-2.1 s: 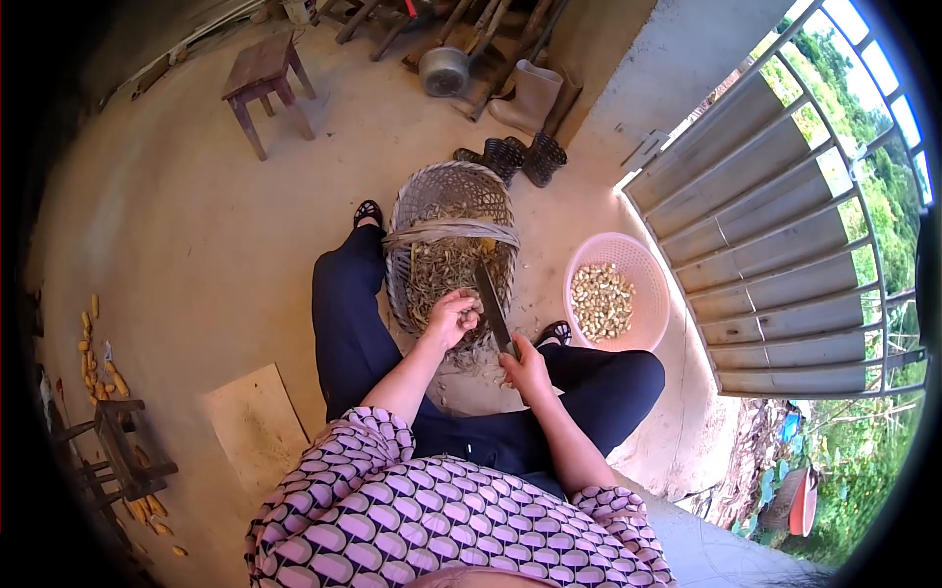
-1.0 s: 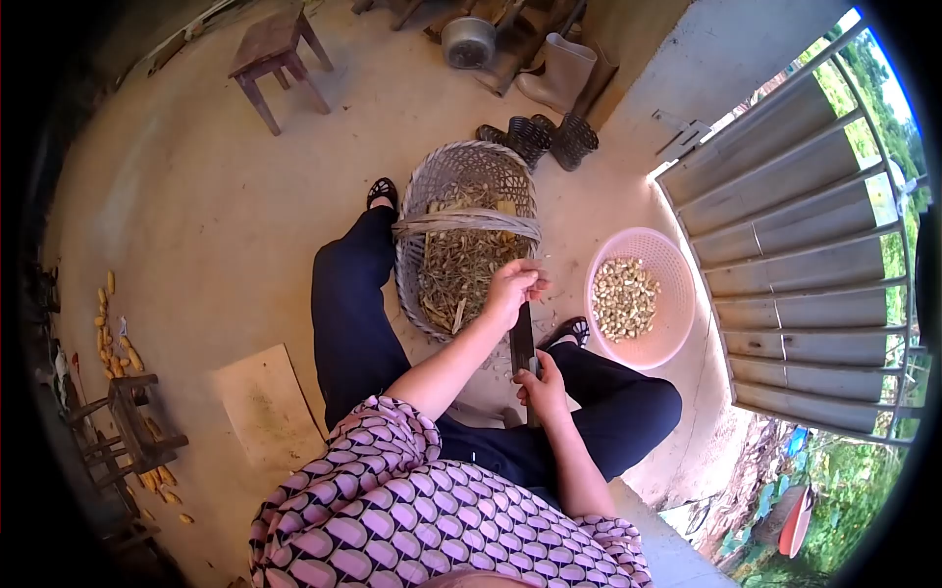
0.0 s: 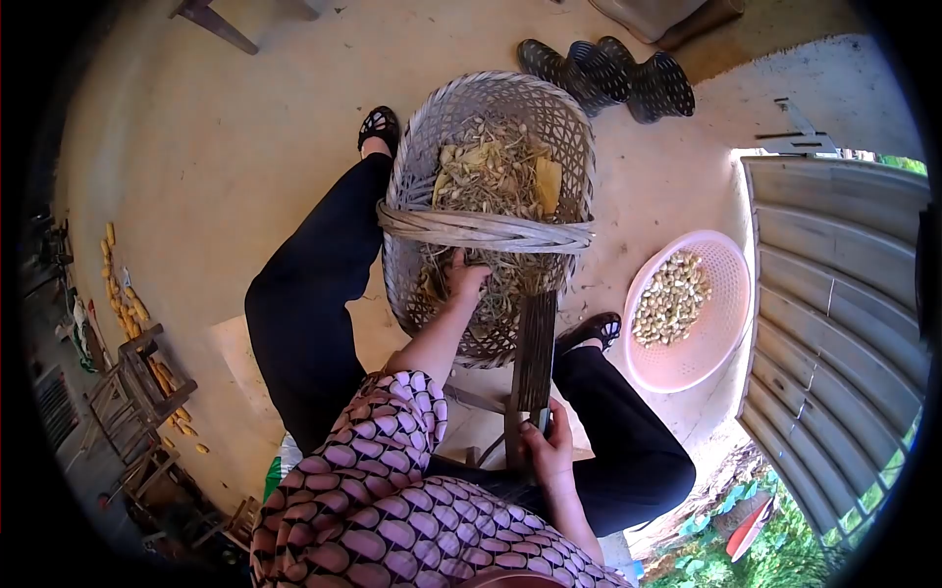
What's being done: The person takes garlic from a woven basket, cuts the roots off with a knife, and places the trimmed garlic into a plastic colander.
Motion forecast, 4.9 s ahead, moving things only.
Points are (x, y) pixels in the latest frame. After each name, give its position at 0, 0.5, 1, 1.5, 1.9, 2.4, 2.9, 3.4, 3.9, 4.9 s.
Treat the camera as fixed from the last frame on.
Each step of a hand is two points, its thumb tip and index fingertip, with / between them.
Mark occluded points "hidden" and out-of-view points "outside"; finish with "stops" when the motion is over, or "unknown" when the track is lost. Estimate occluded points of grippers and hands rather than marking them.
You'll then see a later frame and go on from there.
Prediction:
dark steel cleaver: (534, 362) (527, 372) (526, 381) (533, 367) (532, 363) (534, 399) (523, 404) (509, 402) (489, 401) (490, 403)
small garlic bulb: hidden hidden hidden hidden (480, 257) (487, 319) (476, 350) (468, 341) (467, 336) (468, 320)
left hand: (483, 271)/(460, 250) (553, 281)/(554, 245) (474, 284)/(466, 269) (464, 237)/(457, 221) (488, 254)/(486, 254) (484, 310)/(484, 312) (478, 355)/(479, 344) (462, 331)/(460, 328) (468, 332)/(460, 333) (460, 310)/(461, 318)
right hand: (523, 427)/(538, 400) (520, 433)/(532, 408) (520, 434)/(532, 410) (523, 429)/(537, 404) (524, 427)/(536, 403) (519, 451)/(535, 426) (511, 455)/(530, 433) (503, 460)/(522, 433) (495, 461)/(511, 432) (496, 462)/(508, 437)

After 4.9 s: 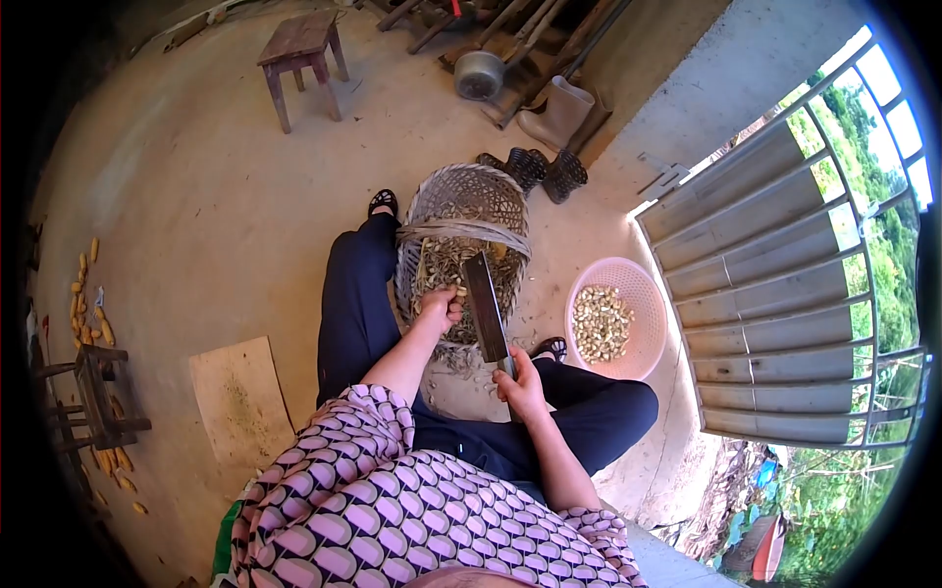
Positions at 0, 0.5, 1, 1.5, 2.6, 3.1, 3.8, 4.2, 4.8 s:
dark steel cleaver: (486, 313) (481, 313) (506, 312) (482, 310) (546, 329) (520, 317) (513, 309) (517, 309) (477, 312)
small garlic bulb: (459, 293) (459, 296) (469, 295) (461, 295) (499, 317) hidden hidden hidden hidden
left hand: (454, 286)/(455, 291) (450, 290)/(453, 294) (461, 290)/(473, 284) (457, 291)/(458, 289) (498, 307)/(508, 308) (432, 296)/(432, 296) (449, 296)/(446, 296) (467, 279)/(471, 286) (456, 285)/(455, 287)
right hand: (495, 374)/(501, 349) (496, 374)/(503, 350) (505, 364)/(514, 344) (496, 372)/(503, 347) (534, 370)/(546, 352) (517, 366)/(525, 348) (514, 352)/(522, 337) (515, 370)/(525, 348) (499, 383)/(506, 357)

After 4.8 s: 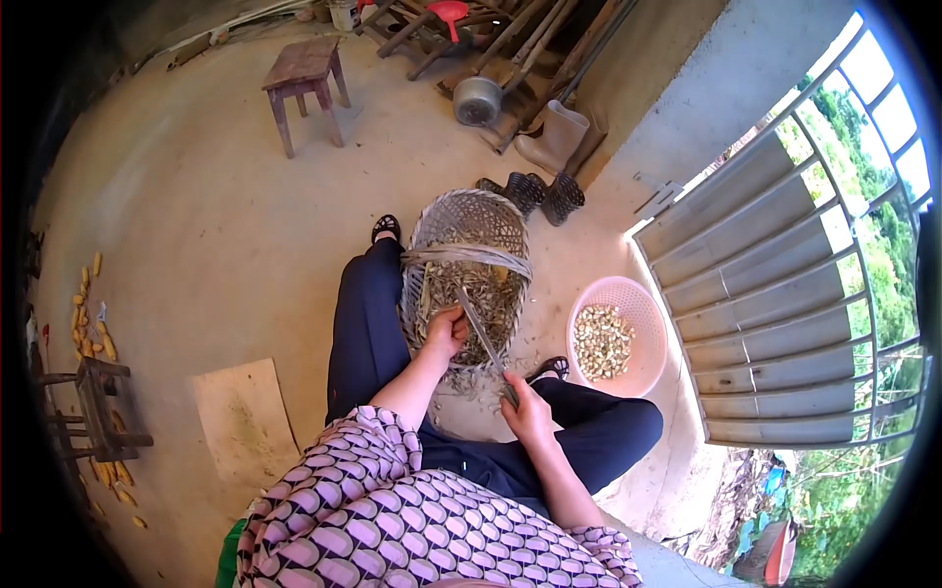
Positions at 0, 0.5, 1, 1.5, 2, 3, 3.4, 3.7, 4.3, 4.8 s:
dark steel cleaver: (481, 332) (481, 335) (538, 339) (481, 334) (488, 337) (528, 338) (522, 336) (517, 337) (533, 340) (526, 346)
small garlic bulb: (461, 316) (458, 317) (488, 327) (464, 319) (467, 317) hidden hidden hidden hidden hidden
left hand: (460, 307)/(460, 309) (458, 309)/(458, 307) (489, 315)/(489, 321) (467, 315)/(467, 316) (468, 307)/(469, 313) (457, 302)/(462, 307) (431, 290)/(431, 293) (449, 291)/(449, 289) (480, 332)/(486, 314) (489, 329)/(484, 322)
right hand: (505, 400)/(510, 375) (506, 399)/(509, 374) (528, 386)/(539, 368) (505, 396)/(510, 372) (509, 402)/(515, 377) (523, 385)/(532, 368) (523, 375)/(530, 362) (520, 375)/(526, 363) (528, 385)/(536, 368) (521, 392)/(532, 372)

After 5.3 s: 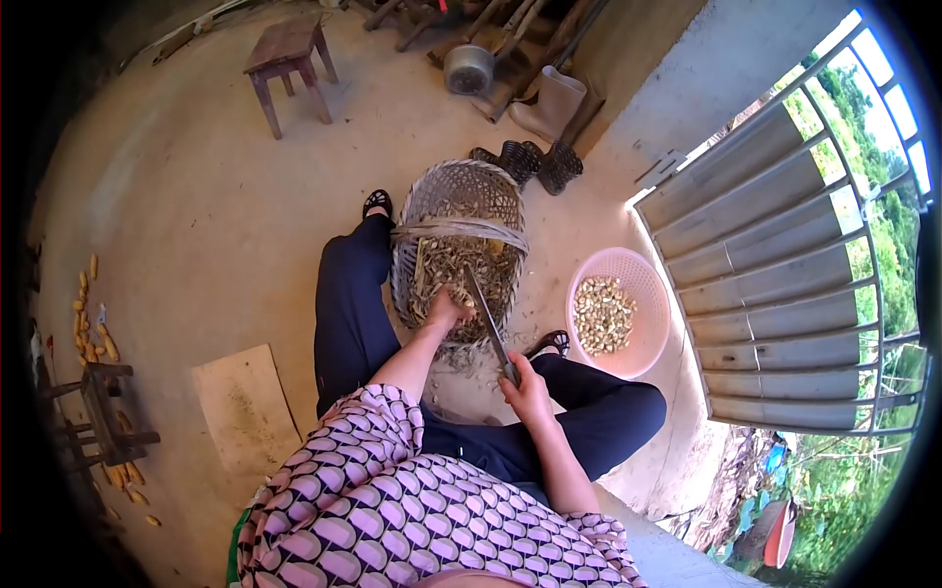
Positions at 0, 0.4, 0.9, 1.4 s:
dark steel cleaver: (489, 322) (481, 325) (497, 325) (514, 321)
small garlic bulb: (465, 301) (457, 297) (480, 312) (487, 303)
left hand: (472, 307)/(459, 289) (462, 306)/(460, 300) (480, 319)/(481, 313) (485, 304)/(490, 291)

